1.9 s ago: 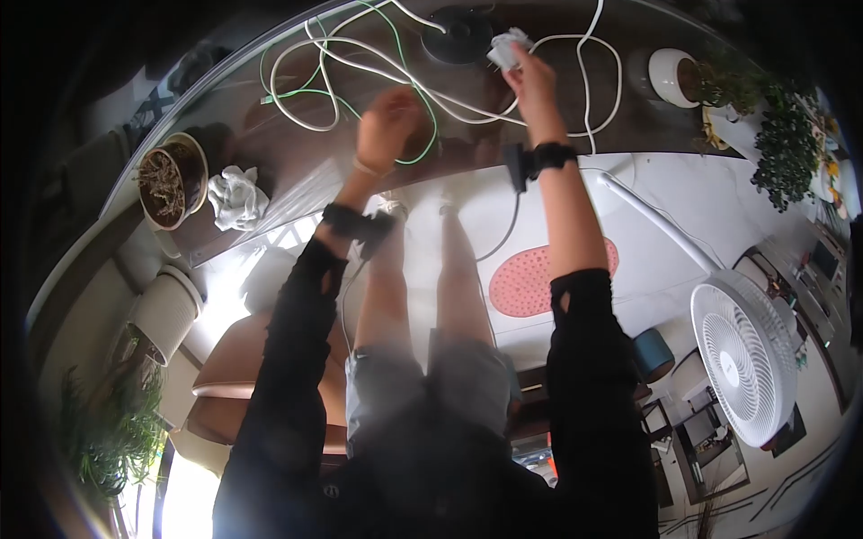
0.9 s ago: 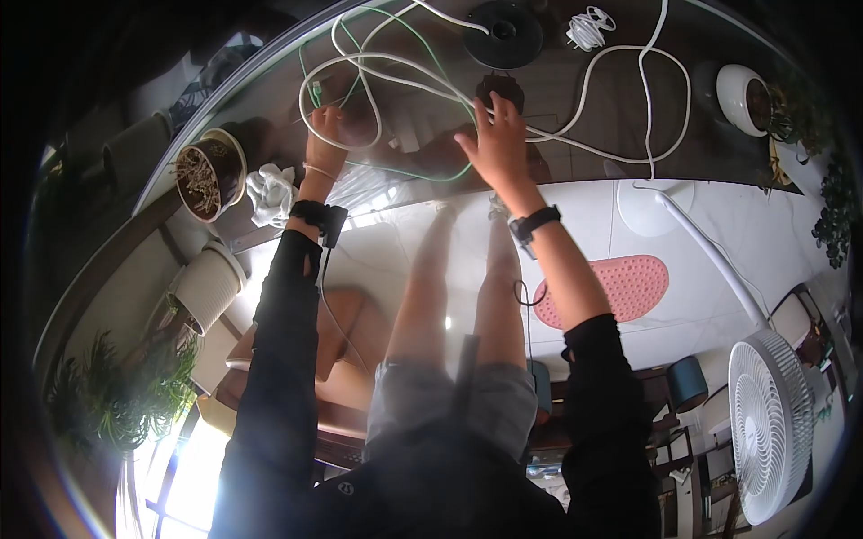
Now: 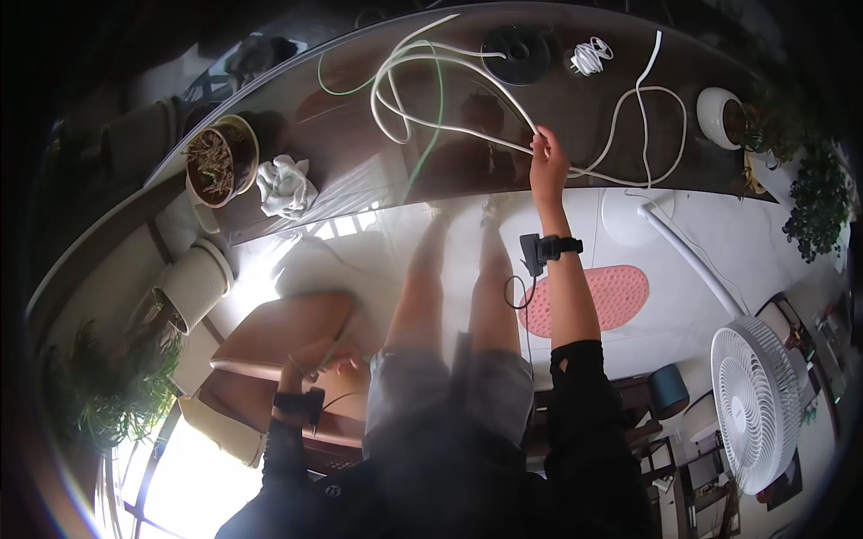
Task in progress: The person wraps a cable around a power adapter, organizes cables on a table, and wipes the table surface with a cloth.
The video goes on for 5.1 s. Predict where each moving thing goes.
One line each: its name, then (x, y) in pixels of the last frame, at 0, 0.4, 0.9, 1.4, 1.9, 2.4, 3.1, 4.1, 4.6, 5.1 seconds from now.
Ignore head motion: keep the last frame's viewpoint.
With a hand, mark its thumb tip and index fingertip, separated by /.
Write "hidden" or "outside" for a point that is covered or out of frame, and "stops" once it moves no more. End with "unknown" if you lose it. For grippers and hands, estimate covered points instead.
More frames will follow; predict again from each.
green cable: (437, 132) (417, 152) (437, 155) (413, 124) (428, 145) (429, 97) (367, 75) (232, 304) (204, 429) (307, 174)
thick white power cord: (479, 88) (447, 85) (447, 85) (411, 76) (412, 78) (415, 73) (419, 89) (396, 165) stops
left hand: (349, 358)/(352, 359) (372, 368)/(369, 364) (391, 174)/(388, 175) (381, 117)/(390, 98) (400, 115)/(412, 108) (380, 101)/(384, 96) (370, 103)/(382, 87) (140, 289)/(136, 246) (158, 398)/(141, 377) (319, 385)/(340, 361)
right hand: (536, 138)/(534, 134) (425, 97)/(434, 94) (443, 89)/(441, 83) (403, 89)/(400, 84) (415, 99)/(411, 87) (455, 115)/(450, 108) (382, 98)/(382, 92) (372, 230)/(343, 192) (314, 259)/(305, 221) (314, 188)/(310, 179)

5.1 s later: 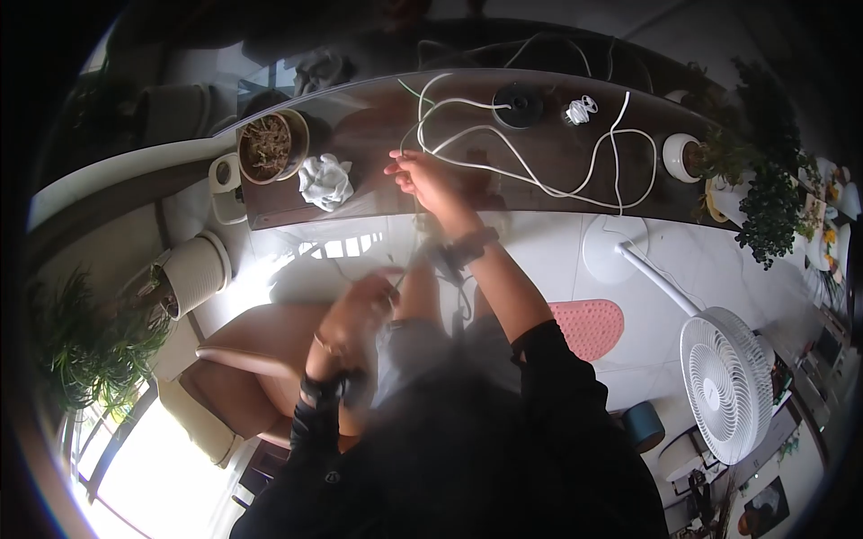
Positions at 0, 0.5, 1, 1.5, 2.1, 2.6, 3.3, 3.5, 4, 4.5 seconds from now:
green cable: (405, 146) (420, 128) (450, 101) (427, 99) (407, 163) (435, 184) (410, 157) (358, 193) (357, 218) (401, 113)
thick white power cord: (479, 129) (462, 126) (497, 120) (487, 146) (506, 142) (519, 138) (542, 143) (536, 142) (515, 158) (515, 158)
left hand: (387, 282)/(400, 275) (403, 131)/(407, 127) (447, 121)/(444, 124) (415, 135)/(425, 128) (351, 149)/(335, 156) (430, 164)/(441, 141) (330, 170)/(335, 193) (307, 202)/(313, 223) (329, 226)/(355, 243) (284, 181)/(319, 180)
right hand: (396, 160)/(390, 157) (413, 133)/(414, 128) (458, 121)/(457, 111) (418, 140)/(411, 140) (470, 154)/(476, 154) (544, 146)/(527, 149) (579, 172)/(570, 173) (563, 165)/(566, 161) (354, 235)/(343, 202) (436, 154)/(415, 179)

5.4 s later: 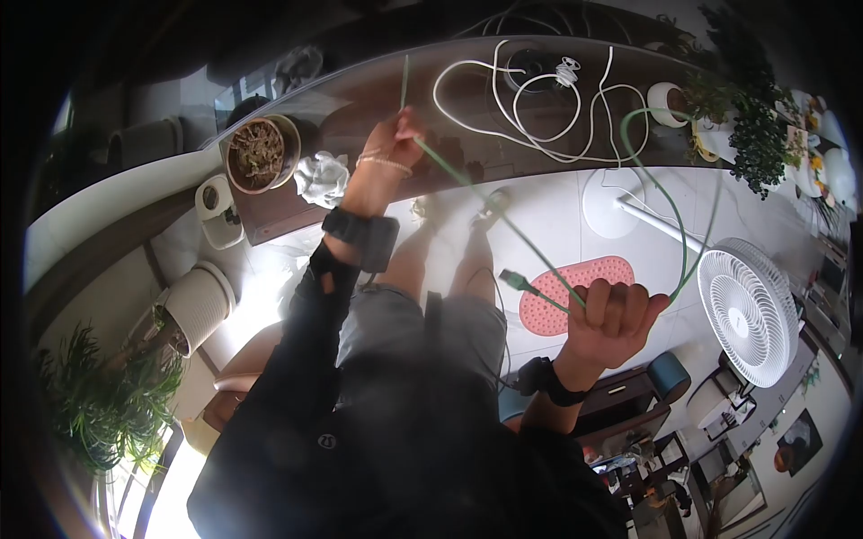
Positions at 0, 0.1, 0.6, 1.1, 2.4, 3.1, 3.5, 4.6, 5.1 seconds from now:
green cable: (539, 253) (535, 263) (552, 206) (560, 213) (428, 122) (423, 131) (460, 114) (440, 69) (386, 72)
left hand: (403, 109)/(408, 107) (394, 105)/(398, 102) (376, 80)/(383, 80) (362, 89)/(369, 87) (378, 117)/(390, 121) (334, 100)/(334, 99) (338, 135)/(336, 133) (340, 98)/(339, 86) (372, 111)/(381, 119)
right hand: (668, 291)/(625, 330) (654, 277)/(614, 318) (540, 192)/(516, 228) (554, 193)/(529, 221) (448, 88)/(427, 96) (493, 138)/(484, 146) (558, 141)/(547, 134) (519, 94)/(501, 91) (432, 104)/(424, 101)

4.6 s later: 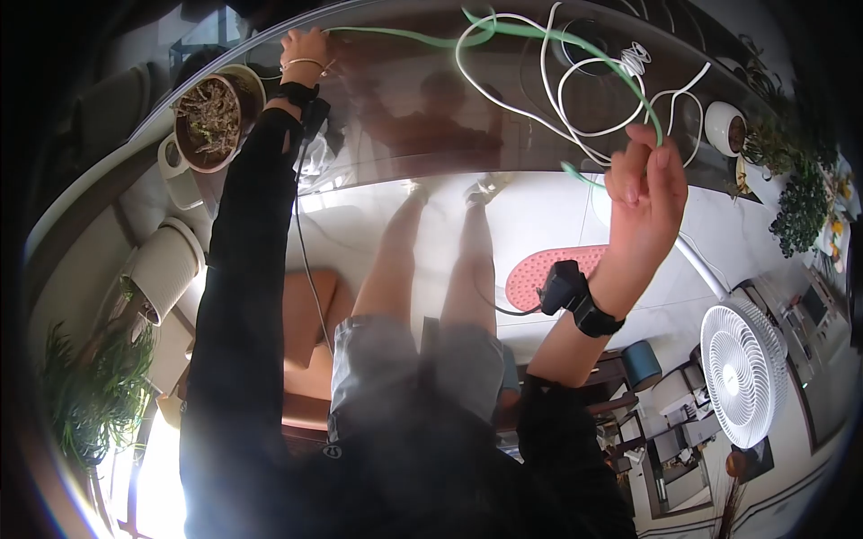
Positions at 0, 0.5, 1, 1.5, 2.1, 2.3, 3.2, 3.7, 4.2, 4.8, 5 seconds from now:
green cable: (485, 27) (395, 15) (410, 49) (340, 37) (378, 40) (381, 24) outside (373, 78) (406, 96) (410, 7) (417, 10)
left hand: (323, 45)/(323, 28) (366, 67)/(378, 78) (339, 132)/(353, 129) (295, 104)/(294, 96) (290, 75)/(290, 58) (288, 63)/(288, 47) (290, 54)/(273, 47) (295, 53)/(275, 47) (302, 79)/(290, 49) (293, 56)/(291, 43) (297, 59)/(295, 44)
right hand: (653, 147)/(618, 122) (456, 68)/(445, 63) (424, 88)/(431, 57) (428, 14)/(425, 8) (470, 4)/outside (473, 8)/outside outside (523, 5)/outside (416, 81)/(414, 81) (543, 7)/(549, 4) (544, 7)/(549, 3)

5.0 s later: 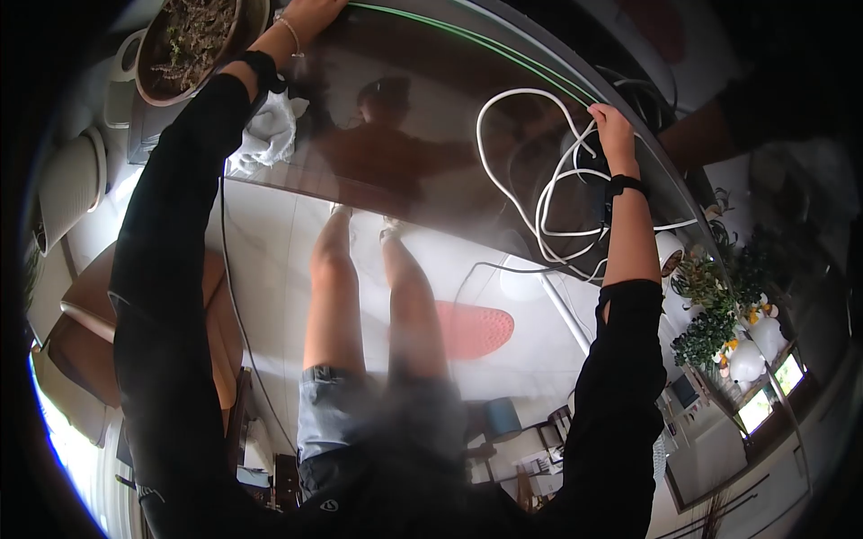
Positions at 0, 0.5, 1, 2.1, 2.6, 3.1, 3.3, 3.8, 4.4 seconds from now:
green cable: (475, 38) (478, 35) (488, 39) (456, 48) (449, 53) stops
thick white power cord: (543, 189) (543, 189) (543, 189) (543, 189) (543, 189) (520, 222) (530, 243) (570, 292) (563, 299)
left hand: (328, 15)/outside (326, 4)/outside (329, 7)/outside (321, 11)/outside (417, 104)/(429, 96) (529, 134)/(510, 129) (535, 173)/(516, 178) (621, 279)/(609, 283) (705, 298)/(694, 326)
right hand: (590, 109)/(595, 106) (589, 106)/(597, 106) (591, 109)/(599, 106) (584, 111)/(598, 104) (591, 228)/(599, 220) (553, 258)/(551, 254) (602, 295)/(597, 284) (577, 320)/(590, 306) (581, 286)/(593, 290)

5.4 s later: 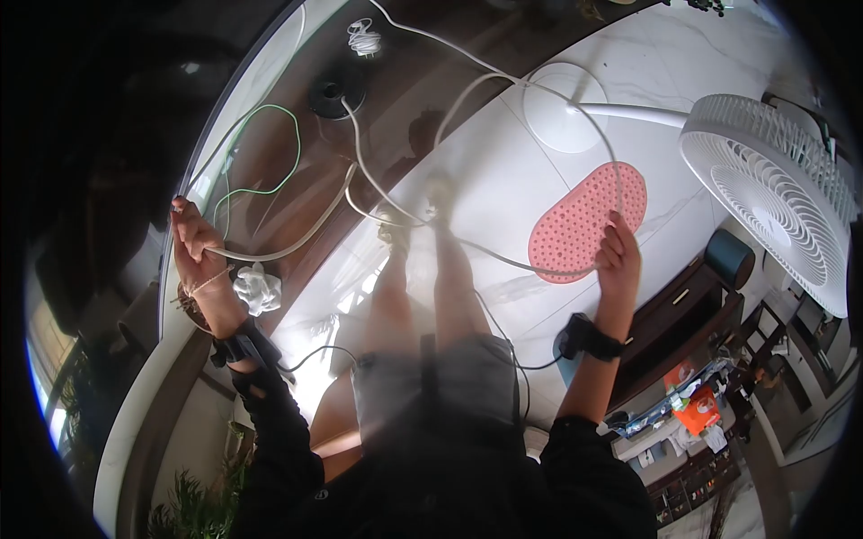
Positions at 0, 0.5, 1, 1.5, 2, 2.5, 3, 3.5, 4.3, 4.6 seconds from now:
thick white power cord: (411, 222) (412, 244) (415, 245) (477, 287) (549, 372) (527, 482) (628, 504) (604, 463) (462, 287) (443, 211)
round black kettle base: (336, 92) (336, 92) (336, 92) (364, 108) (540, 232) outside outside hidden (556, 64) outside
left hand: (172, 215)/(174, 207) (206, 210)/(210, 205) (286, 218)/(260, 198) (395, 128)/(400, 140) (517, 370)/(532, 356) outside (587, 515)/(587, 509) (412, 405)/(413, 401) (395, 349)/(391, 352) (419, 327)/(412, 328)
right hand: (621, 222)/(614, 216) (670, 337)/(651, 335) (667, 422)/(647, 427) (662, 381)/(643, 380) (601, 334)/(600, 322) outside outside outside (589, 92)/(570, 109) outside/(491, 8)

